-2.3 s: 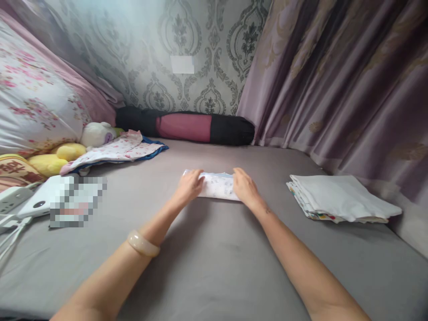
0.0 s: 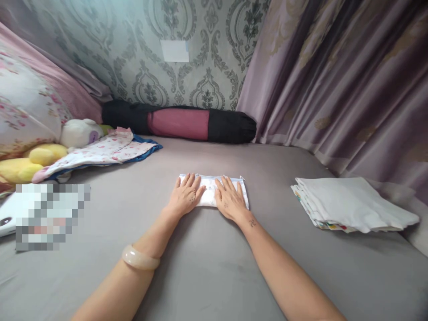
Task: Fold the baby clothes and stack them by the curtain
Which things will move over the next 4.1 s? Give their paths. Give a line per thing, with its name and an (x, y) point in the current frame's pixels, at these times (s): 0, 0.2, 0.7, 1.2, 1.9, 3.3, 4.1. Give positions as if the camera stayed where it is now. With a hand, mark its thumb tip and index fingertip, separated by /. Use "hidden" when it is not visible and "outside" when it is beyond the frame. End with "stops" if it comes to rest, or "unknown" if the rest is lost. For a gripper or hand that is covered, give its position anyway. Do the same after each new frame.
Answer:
left hand: (203, 188)/(200, 178) (202, 187)/(199, 178) (198, 186)/(194, 177) (190, 184)/(189, 175) (189, 182)/(187, 173) (211, 192)/(208, 182) (176, 170)/(181, 171)
right hand: (217, 191)/(216, 180) (218, 190)/(218, 179) (220, 189)/(224, 179) (226, 188)/(230, 177) (233, 185)/(237, 175) (216, 191)/(218, 180) (200, 190)/(204, 181)

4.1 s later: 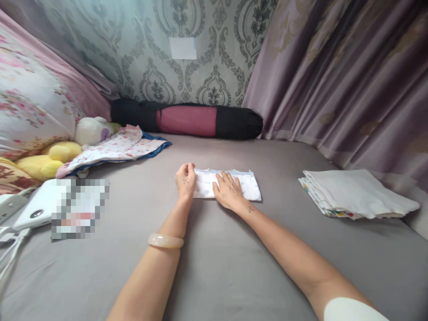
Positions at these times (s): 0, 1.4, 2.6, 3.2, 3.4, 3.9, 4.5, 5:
left hand: (192, 164)/(196, 166) (180, 164)/(184, 166) (200, 171)/(203, 172) (204, 177)/(207, 175) (205, 178)/(207, 177) (206, 179)/(207, 172) (202, 175)/(205, 172) (205, 169)/(206, 168)
right hand: (214, 183)/(216, 175) (193, 182)/(196, 172) (224, 183)/(224, 175) (233, 181)/(234, 173) (233, 182)/(234, 173) (243, 180)/(245, 172) (245, 176)/(242, 173) (251, 171)/(248, 171)

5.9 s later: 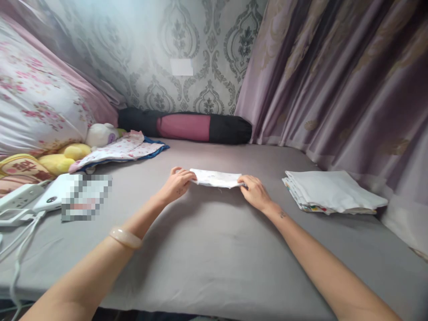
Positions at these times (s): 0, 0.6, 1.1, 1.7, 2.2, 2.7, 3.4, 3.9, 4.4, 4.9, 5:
left hand: (188, 181)/(198, 181) (205, 180)/(210, 174) (213, 181)/(213, 174) (210, 179)/(209, 172) (209, 179)/(209, 173) (208, 179)/(207, 173) (204, 178)/(203, 172) (201, 177)/(199, 170) (198, 177)/(195, 171) (188, 169)/(187, 165) (187, 169)/(187, 165)
right hand: (244, 186)/(237, 184) (226, 182)/(221, 174) (216, 183)/(215, 173) (215, 181)/(214, 172) (215, 181)/(216, 172) (217, 181)/(219, 173) (223, 180)/(227, 173) (227, 180)/(231, 173) (232, 180)/(238, 174) (223, 181)/(227, 174) (223, 181)/(227, 174)

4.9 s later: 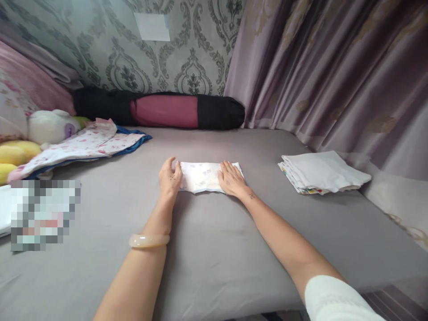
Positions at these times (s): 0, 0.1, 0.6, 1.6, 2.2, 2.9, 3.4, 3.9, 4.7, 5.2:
left hand: (179, 163)/(177, 158) (178, 163)/(177, 159) (168, 165)/(168, 160) (166, 165)/(166, 160) (164, 165)/(164, 160) (157, 165)/(155, 160) (181, 163)/(184, 158) (202, 173)/(204, 167) (206, 174)/(205, 167) (208, 176)/(205, 168)
right hand: (220, 172)/(222, 164) (220, 172)/(222, 164) (204, 171)/(208, 162) (193, 172)/(196, 163) (181, 175)/(188, 164) (173, 174)/(177, 163) (201, 172)/(201, 161) (208, 174)/(208, 164) (214, 172)/(216, 163) (211, 174)/(213, 164)

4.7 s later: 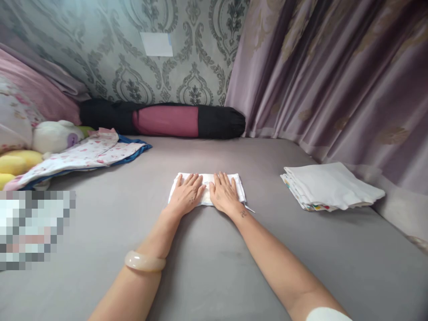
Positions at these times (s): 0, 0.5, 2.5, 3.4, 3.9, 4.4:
white baby top with blue trim: (207, 189) (207, 189) (213, 193) (332, 178) (350, 177) (330, 182)
left hand: (203, 187)/(203, 178) (205, 189)/(203, 179) (189, 177)/(181, 180) (308, 173)/(296, 171) (329, 179)/(317, 179) unknown
right hand: (211, 184)/(215, 174) (209, 186)/(211, 175) (242, 189)/(244, 189) (354, 171)/(354, 172) (374, 170)/(376, 168) (373, 178)/(371, 175)

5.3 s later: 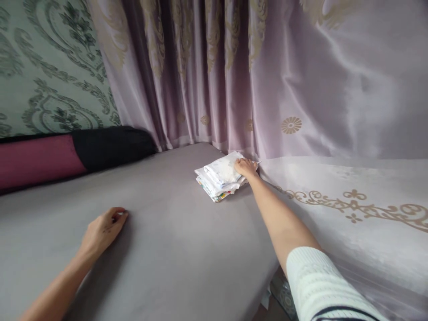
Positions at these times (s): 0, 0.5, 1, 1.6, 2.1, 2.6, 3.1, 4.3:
white baby top with blue trim: (228, 169) (224, 170) (226, 168) (196, 177) stops
left hand: (128, 213)/(127, 213) (117, 219)/(121, 216) (116, 217)/(123, 213) (108, 216)/(117, 209) (11, 234)/(28, 222) unknown
right hand: (239, 160)/(240, 162) (213, 165)/(219, 160) (214, 166)/(218, 162) (136, 213)/(141, 201) (123, 223)/(132, 208) (121, 224)/(131, 210) (123, 224)/(130, 209) (122, 224)/(128, 211)

